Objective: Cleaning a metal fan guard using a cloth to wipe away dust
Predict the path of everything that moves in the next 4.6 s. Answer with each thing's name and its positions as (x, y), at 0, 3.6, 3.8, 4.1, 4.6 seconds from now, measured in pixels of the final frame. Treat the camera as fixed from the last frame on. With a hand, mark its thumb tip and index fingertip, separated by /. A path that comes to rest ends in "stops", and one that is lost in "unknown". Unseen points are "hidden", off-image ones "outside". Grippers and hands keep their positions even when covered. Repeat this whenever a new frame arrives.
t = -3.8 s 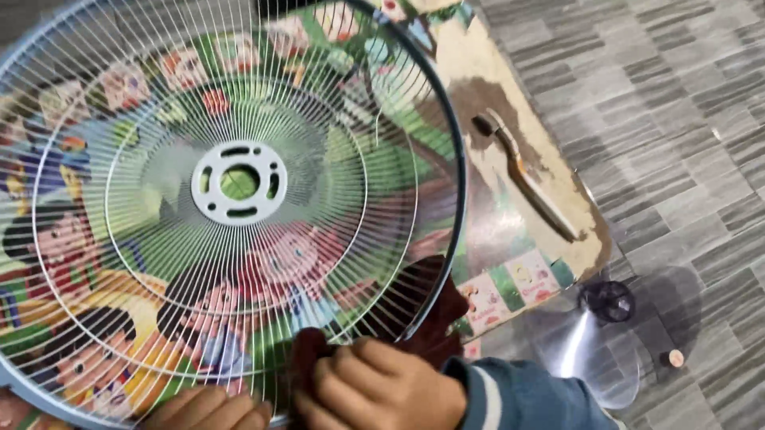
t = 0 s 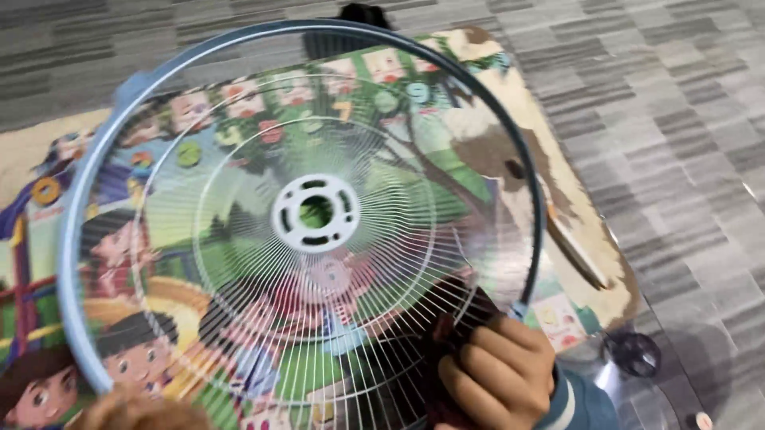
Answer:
round metal wire fan guard: (314, 215) (249, 203) (252, 206) (260, 219) (283, 226)
dark maroon cloth: (454, 340) (441, 377) (438, 376) (439, 365) (491, 268)
left hand: (129, 384)/(131, 374) (9, 365)/(41, 379) (25, 369)/(51, 379) (58, 385)/(83, 376) (147, 423)/(174, 416)
right hand: (425, 415)/(437, 361) (498, 391)/(481, 379) (485, 390)/(468, 379) (456, 380)/(476, 331) (497, 206)/(485, 161)

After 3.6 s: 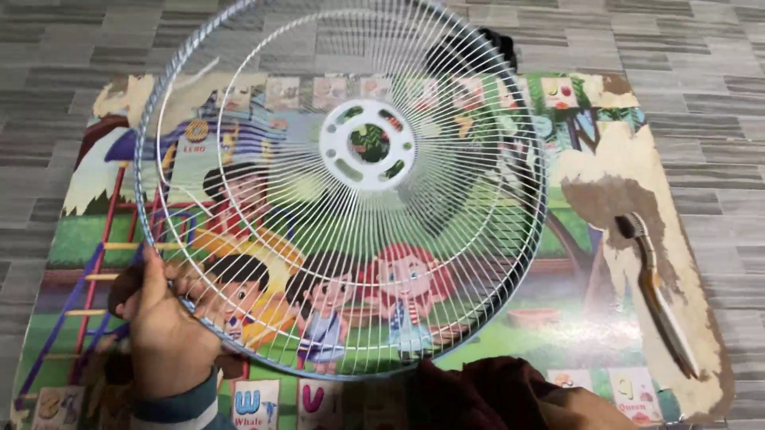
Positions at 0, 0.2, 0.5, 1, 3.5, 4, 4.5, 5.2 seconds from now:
round metal wire fan guard: (353, 173) (353, 177) (355, 191) (376, 202) (383, 184) (378, 188) (373, 181) (378, 179)
dark maroon cloth: (484, 394) (481, 393) (501, 378) (632, 288) (469, 287) (462, 330) (487, 365) (497, 366)
left hand: (146, 256)/(164, 275) (154, 263)/(170, 278) (172, 284)/(190, 284) (229, 340)/(248, 342) (366, 288)/(355, 258) (344, 282)/(343, 239) (351, 286)/(351, 238) (349, 287)/(350, 236)
right hand: (544, 429)/(528, 411) (530, 423)/(512, 407) (516, 399)/(550, 356) (659, 226)/(657, 177) (480, 285)/(483, 265) (402, 244)/(410, 217) (459, 329)/(474, 311) (454, 338)/(471, 315)

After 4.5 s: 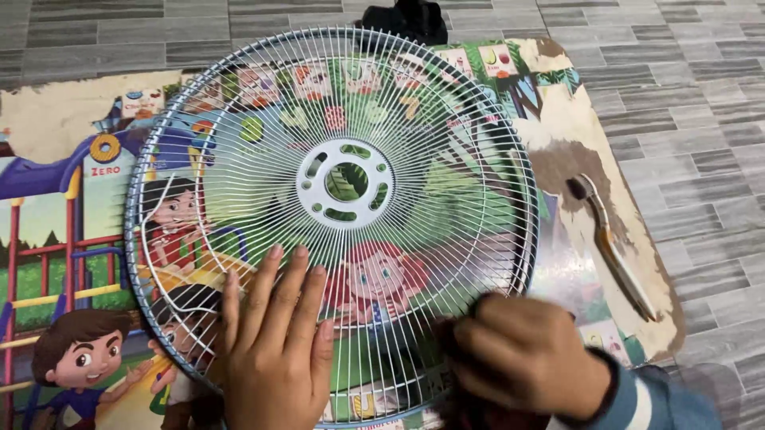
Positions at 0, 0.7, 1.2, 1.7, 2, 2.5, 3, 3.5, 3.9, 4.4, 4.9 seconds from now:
round metal wire fan guard: (338, 209) (343, 206) (346, 211) (342, 208) (342, 207) (343, 208) (337, 202) (342, 210) (343, 210) (356, 214) (338, 208)
dark maroon cloth: (478, 382) (486, 378) (469, 340) (487, 364) (539, 361) (519, 364) (461, 325) (514, 374) (473, 347) (479, 367) (527, 340)
left hand: (331, 325)/(323, 274) (329, 325)/(322, 272) (335, 330)/(324, 275) (348, 335)/(320, 273) (343, 330)/(320, 273) (388, 367)/(325, 276) (392, 417)/(369, 302) (387, 426)/(384, 317) (380, 426)/(385, 317) outside/(391, 333) outside/(338, 334)
right hand: (446, 348)/(458, 330) (441, 355)/(455, 331) (414, 267)/(416, 234) (440, 347)/(440, 313) (481, 402)/(479, 378) (495, 400)/(500, 371) (372, 242)/(360, 206) (489, 341)/(491, 309) (421, 244)/(426, 225) (436, 296)/(444, 279) (467, 408)/(471, 386)

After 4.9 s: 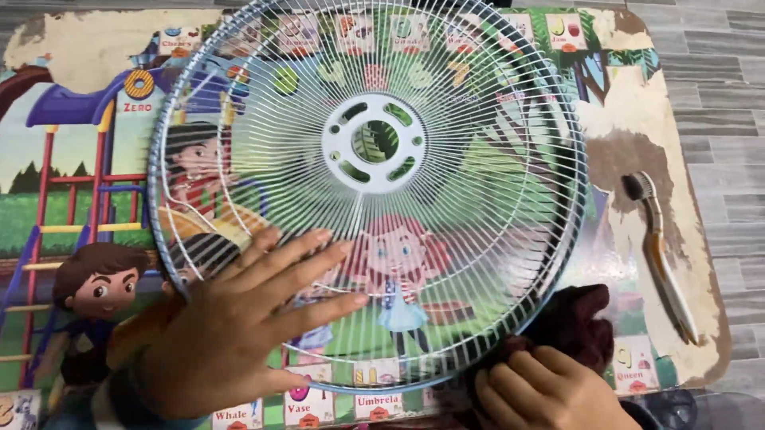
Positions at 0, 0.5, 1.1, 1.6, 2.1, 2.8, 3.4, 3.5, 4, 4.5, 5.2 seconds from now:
dark maroon cloth: (556, 334) (480, 323) (527, 355) (483, 314) (514, 359) (540, 363) (546, 352) (550, 351) (495, 351) (558, 340) (563, 344)
left hand: (305, 392)/(359, 302) (379, 414)/(399, 284) (406, 395)/(397, 264) (401, 391)/(401, 268) stops
right hand: (480, 394)/(487, 372) (422, 206)/(420, 175) (495, 316)/(506, 297) (399, 177)/(396, 155) (480, 295)/(492, 275) (514, 341)/(520, 325) (499, 364)/(507, 342) (489, 347)/(501, 330) (419, 250)/(431, 232) (485, 388)/(479, 358) (506, 390)/(520, 371)

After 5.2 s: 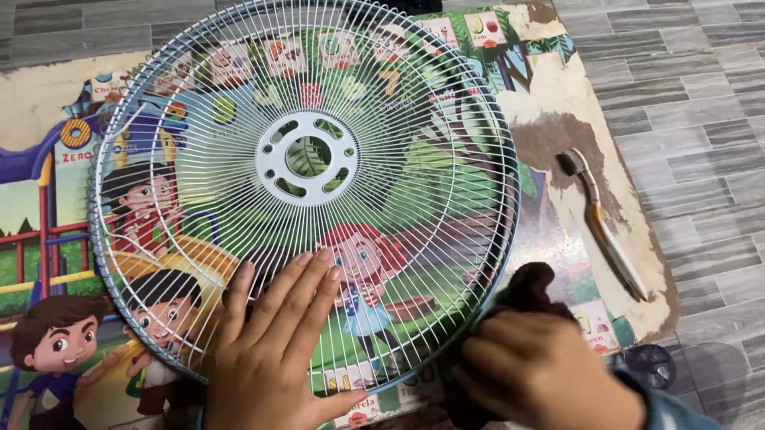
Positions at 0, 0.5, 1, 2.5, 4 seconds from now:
round metal wire fan guard: (307, 182) (322, 197) (317, 193) (313, 187) (312, 182)
dark maroon cloth: (508, 322) (552, 327) (564, 320) (382, 365) (383, 333)
left hand: (372, 393)/(339, 276) (304, 391)/(311, 300) (159, 347)/(236, 273) (258, 409)/(244, 256) (261, 392)/(248, 248)
right hand: (462, 375)/(472, 355) (594, 306)/(601, 279) (636, 317)/(593, 243) (310, 301)/(305, 277) (312, 345)/(304, 330)

